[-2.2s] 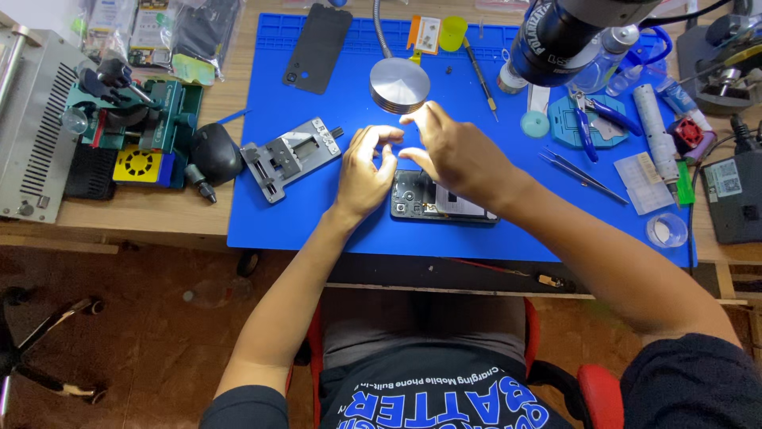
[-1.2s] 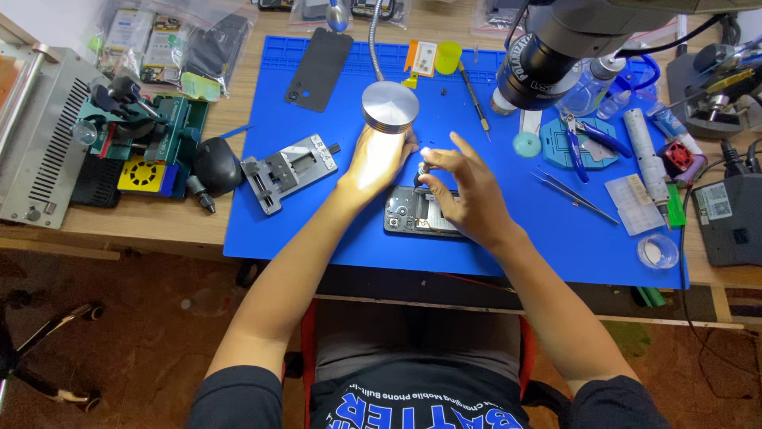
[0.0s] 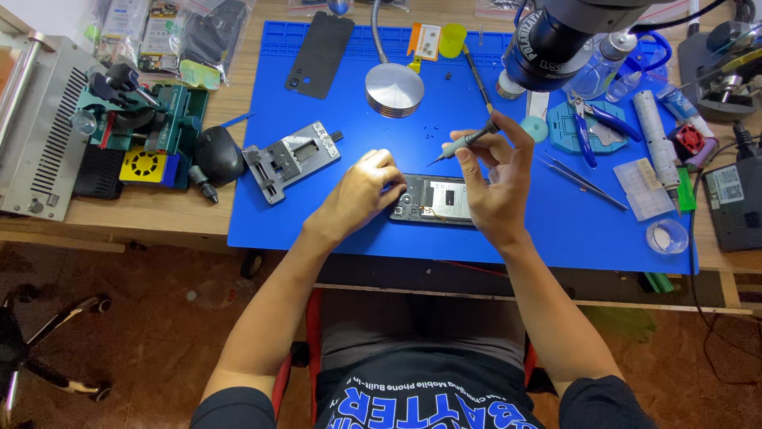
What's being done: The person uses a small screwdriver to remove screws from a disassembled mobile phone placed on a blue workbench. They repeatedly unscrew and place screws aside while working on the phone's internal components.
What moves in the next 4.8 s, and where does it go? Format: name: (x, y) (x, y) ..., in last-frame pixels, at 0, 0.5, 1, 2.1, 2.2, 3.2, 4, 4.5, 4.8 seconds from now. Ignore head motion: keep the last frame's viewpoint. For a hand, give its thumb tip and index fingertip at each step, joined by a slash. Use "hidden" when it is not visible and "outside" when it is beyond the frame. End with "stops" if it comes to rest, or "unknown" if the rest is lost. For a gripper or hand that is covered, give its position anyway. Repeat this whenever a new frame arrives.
small gray precision screwdriver: (463, 143) (456, 141) (443, 148) (402, 150) (406, 151) (415, 153) (525, 141) (463, 162) (449, 166)
left hand: (403, 187)/(398, 184) (393, 157)/(389, 154) (391, 152)/(394, 149) (391, 180)/(400, 160) (384, 173)/(396, 154) (392, 120)/(391, 123) (423, 126)/(423, 123) (405, 187)/(397, 174) (405, 187)/(399, 173)
right hand: (461, 151)/(498, 113) (454, 152)/(502, 119) (436, 160)/(484, 134) (400, 161)/(398, 127) (402, 162)/(404, 137) (409, 166)/(416, 136) (517, 149)/(533, 115) (456, 175)/(506, 133) (440, 180)/(485, 140)

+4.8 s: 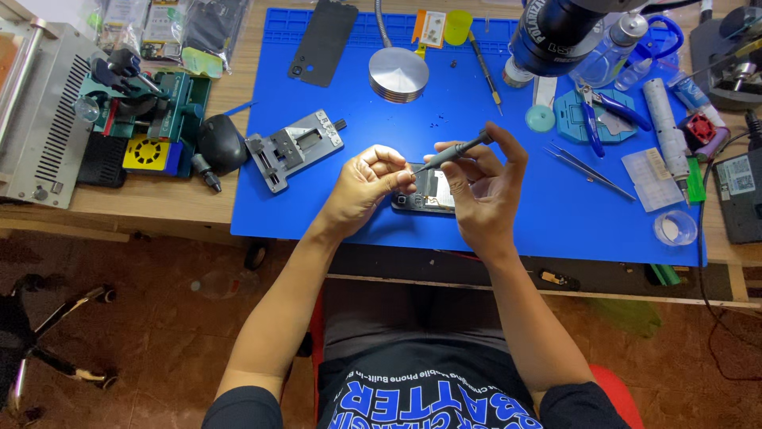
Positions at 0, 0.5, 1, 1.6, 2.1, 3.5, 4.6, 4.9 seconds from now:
small gray precision screwdriver: (454, 153) (453, 147) (446, 140) (452, 140) (443, 145) (423, 158) (538, 133) (545, 131)
left hand: (409, 175)/(403, 161) (415, 174)/(405, 159) (415, 169)/(408, 158) (413, 167)/(404, 158) (419, 171)/(404, 158) (371, 155)/(382, 147) (409, 123)/(413, 120) (420, 105)/(420, 105)
right hand: (445, 166)/(492, 125) (443, 162)/(487, 124) (439, 157)/(473, 108) (446, 156)/(484, 109) (437, 163)/(466, 117) (418, 170)/(420, 138) (526, 144)/(562, 106) (529, 146)/(566, 105)

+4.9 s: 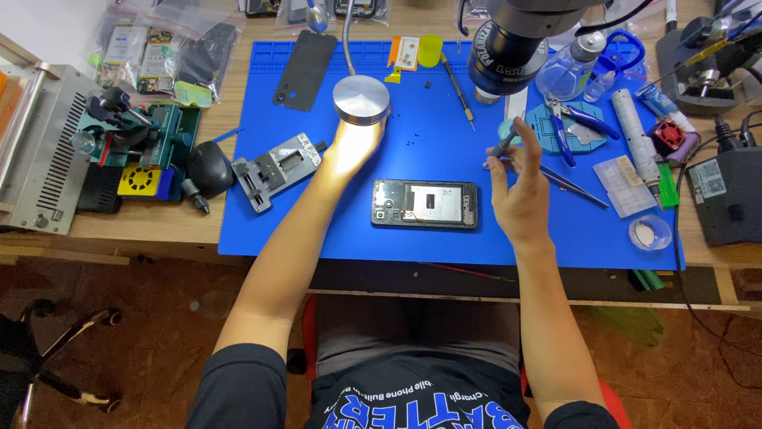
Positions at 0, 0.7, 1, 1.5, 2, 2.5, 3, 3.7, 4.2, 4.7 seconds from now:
small gray precision screwdriver: (505, 144) (496, 159) (431, 182) (423, 179) (393, 186) (393, 196) (394, 194) (412, 185) (409, 190) (413, 191)
tiny phone screw: hidden (383, 180) (391, 189) (397, 187) hidden hidden hidden hidden hidden hidden
tiny phone screw: hidden hidden hidden hidden hidden hidden hidden (372, 190) (385, 198) (387, 195)
left hand: (396, 124)/(396, 125) (382, 180)/(379, 169) (384, 190)/(391, 184) (389, 190)/(393, 180) (381, 215)/(395, 185) (360, 153)/(373, 142) (398, 109)/(398, 89) (366, 188)/(367, 180) (376, 197)/(381, 189) (376, 196)/(380, 187)
right hand: (493, 159)/(520, 120) (482, 168)/(542, 133) (415, 197)/(471, 163) (412, 190)/(459, 158) (392, 201)/(392, 156) (399, 203)/(390, 180) (400, 205)/(394, 184) (416, 195)/(442, 160) (411, 199)/(446, 168) (414, 200)/(449, 177)

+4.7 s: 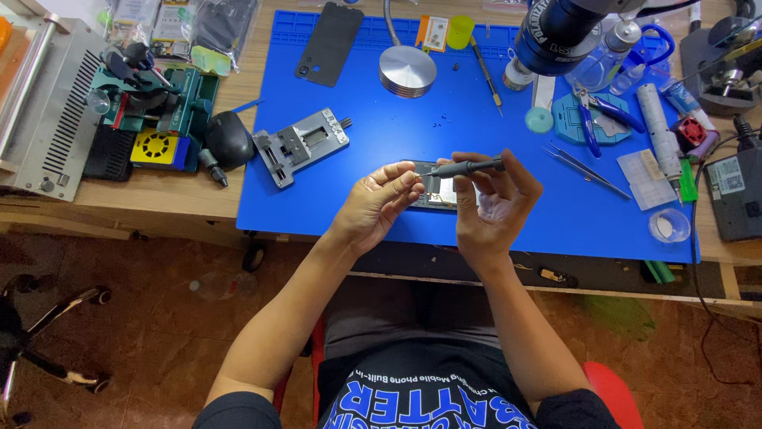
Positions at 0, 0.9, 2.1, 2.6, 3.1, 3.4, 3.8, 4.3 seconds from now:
small gray precision screwdriver: (462, 168) (438, 175) (441, 188) (439, 186) (445, 184) (436, 183) (434, 180) (424, 168)
tiny phone screw: hidden hidden hidden hidden (412, 134) (401, 163) (396, 184) (395, 186)
left hand: (410, 175)/(412, 167) (368, 153)/(371, 141) (436, 127)/(429, 127) (429, 126)/(425, 126) (411, 134)/(404, 116) (399, 158)/(390, 146) (393, 181)/(386, 172) (392, 184)/(386, 174)
right hand: (460, 177)/(504, 154) (441, 193)/(451, 153) (440, 202)/(438, 175) (431, 198)/(436, 171) (436, 198)/(449, 174) (431, 196)/(441, 168) (432, 195)/(443, 158) (424, 178)/(461, 141)

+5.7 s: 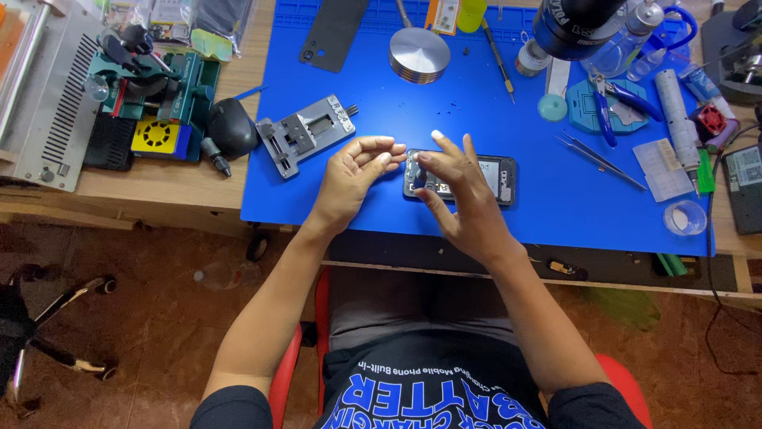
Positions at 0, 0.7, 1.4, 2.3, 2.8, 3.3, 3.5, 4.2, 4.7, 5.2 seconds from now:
small gray precision screwdriver: (420, 175) (430, 178) (420, 174) (435, 161) (417, 164) (410, 174) (411, 180) (420, 177) (453, 159) (504, 155)
left hand: (391, 155)/(394, 140) (437, 112)/(432, 112) (390, 171)/(381, 161) (398, 174)/(389, 166) (371, 157)/(372, 143) (375, 145)/(381, 135) (414, 110)/(419, 101) (439, 115)/(441, 110) (417, 128)/(416, 120) (423, 112)/(430, 105)
right hand: (415, 190)/(415, 155) (435, 190)/(430, 165) (423, 188)/(425, 152) (430, 174)/(471, 135) (420, 183)/(427, 140) (412, 183)/(408, 154) (413, 190)/(407, 161) (417, 188)/(416, 159) (449, 172)/(475, 135) (500, 165)/(544, 134)

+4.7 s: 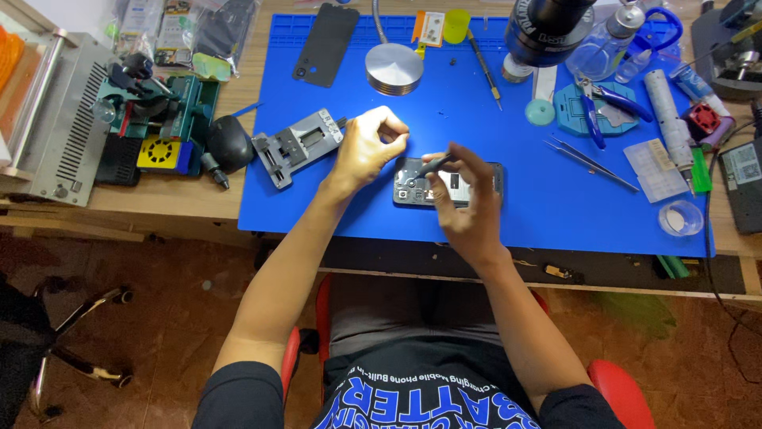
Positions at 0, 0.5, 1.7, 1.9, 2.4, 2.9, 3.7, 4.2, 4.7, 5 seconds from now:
small gray precision screwdriver: (435, 166) (482, 161) (420, 159) (421, 159) (418, 149) (394, 157) (399, 169) (395, 167) (564, 127) (551, 128)
left hand: (408, 137)/(407, 130) (414, 122)/(420, 115) (389, 182)/(392, 161) (390, 181)/(392, 161) (397, 179)/(393, 161) (379, 187)/(390, 171) (417, 89)/(415, 89) (420, 105)/(423, 103) (438, 117)/(440, 112) (444, 112)/(443, 106)
right hand: (433, 179)/(453, 142) (480, 170)/(517, 139) (418, 171)/(460, 128) (419, 170)/(459, 128) (412, 167)/(442, 121) (396, 169)/(393, 129) (401, 180)/(397, 155) (396, 176)/(391, 153) (563, 135)/(606, 111) (545, 137)/(582, 105)

